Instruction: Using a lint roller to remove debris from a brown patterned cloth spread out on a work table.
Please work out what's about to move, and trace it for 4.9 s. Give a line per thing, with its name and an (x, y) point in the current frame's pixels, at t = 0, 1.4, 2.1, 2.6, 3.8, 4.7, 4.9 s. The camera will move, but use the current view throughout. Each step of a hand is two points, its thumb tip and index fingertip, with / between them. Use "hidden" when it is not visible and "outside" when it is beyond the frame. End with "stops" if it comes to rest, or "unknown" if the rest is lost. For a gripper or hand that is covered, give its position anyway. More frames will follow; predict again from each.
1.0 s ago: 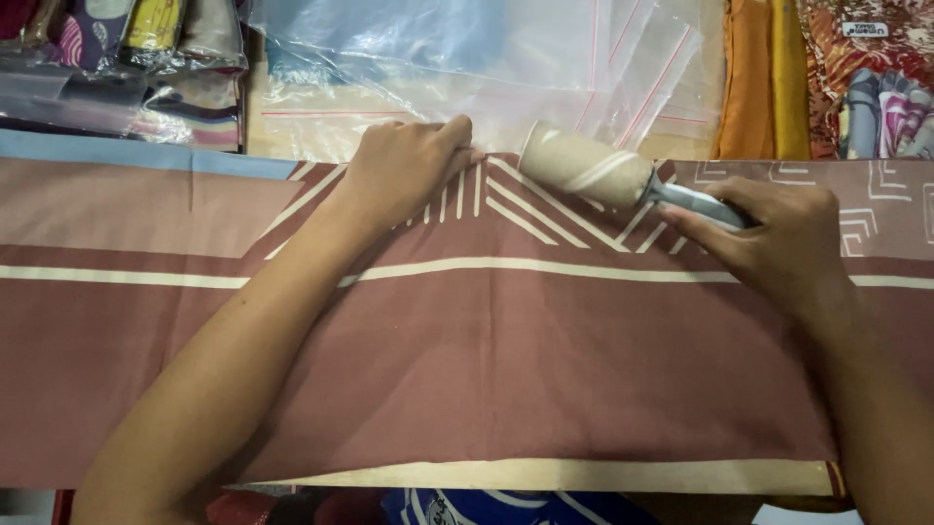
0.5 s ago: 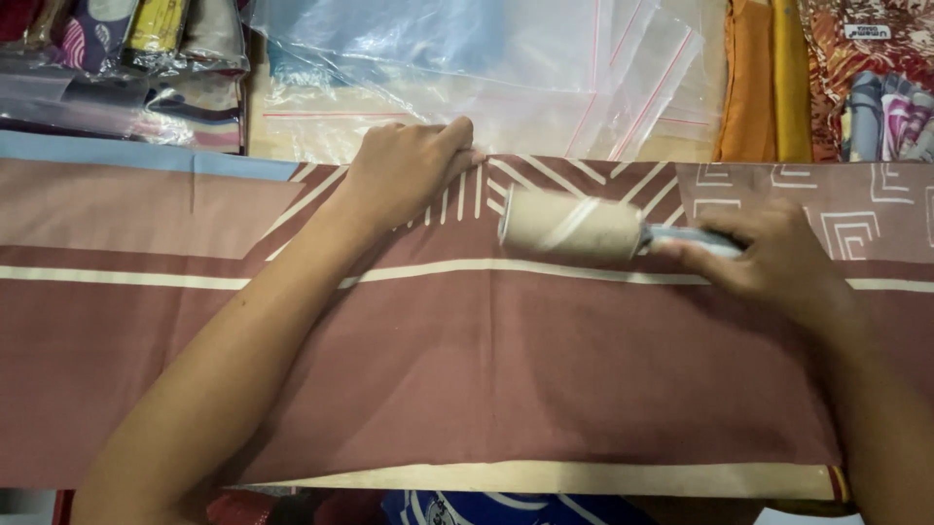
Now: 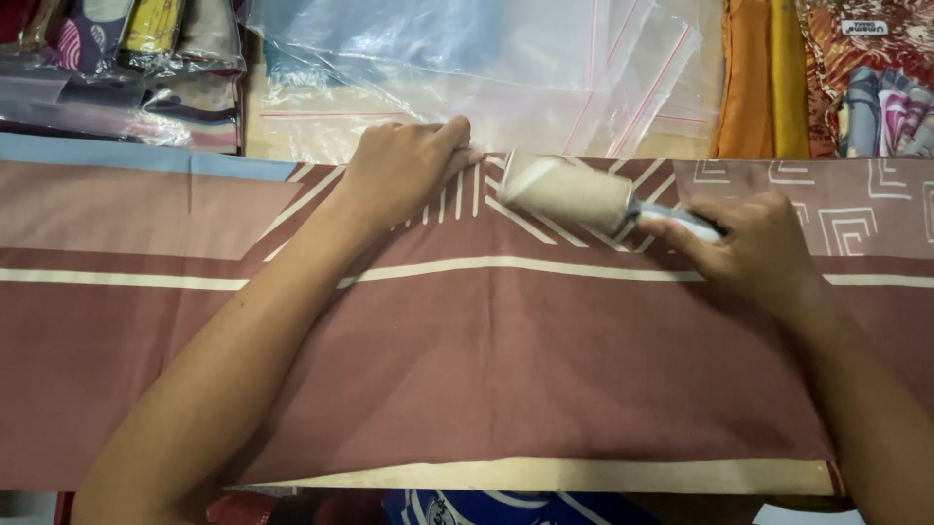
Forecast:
lint roller with blue-grey handle: (601, 201) (598, 212) (611, 206) (609, 186) (600, 197) (548, 179) (546, 178)
left hand: (478, 152)/(446, 145) (477, 151)/(445, 146) (475, 151)/(445, 146) (477, 151)/(446, 145) (477, 153)/(444, 145) (320, 162)/(284, 159) (321, 152)/(283, 150)
right hand: (656, 234)/(679, 234) (652, 236)/(681, 243) (665, 234)/(700, 226) (652, 221)/(698, 226) (655, 229)/(683, 228) (600, 214)/(621, 241) (595, 216)/(616, 239)

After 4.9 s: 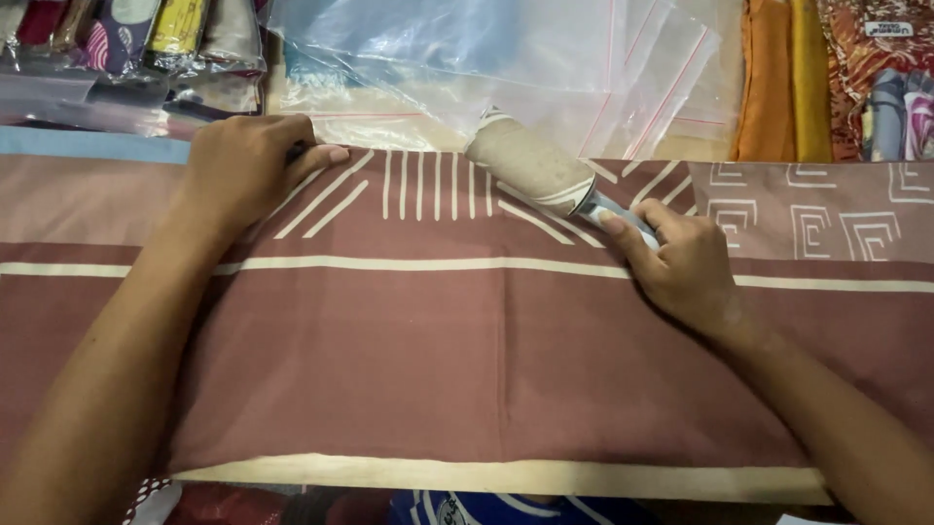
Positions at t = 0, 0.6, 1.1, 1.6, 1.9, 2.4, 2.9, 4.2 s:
lint roller with blue-grey handle: (560, 179) (497, 291) (477, 420) (475, 433) (524, 358) (508, 340) (489, 344) (491, 270)
left hand: (336, 153)/(298, 150) (349, 151)/(300, 150) (349, 147)/(300, 148) (352, 148)/(289, 131) (352, 232)/(355, 236) (393, 412)/(361, 276) stops
right hand: (610, 218)/(631, 242) (569, 327)/(598, 319) (567, 425)/(580, 392) (550, 440)/(593, 413) (604, 378)/(622, 366) (580, 351)/(624, 360) (559, 356)/(582, 328) (582, 279)/(568, 279)

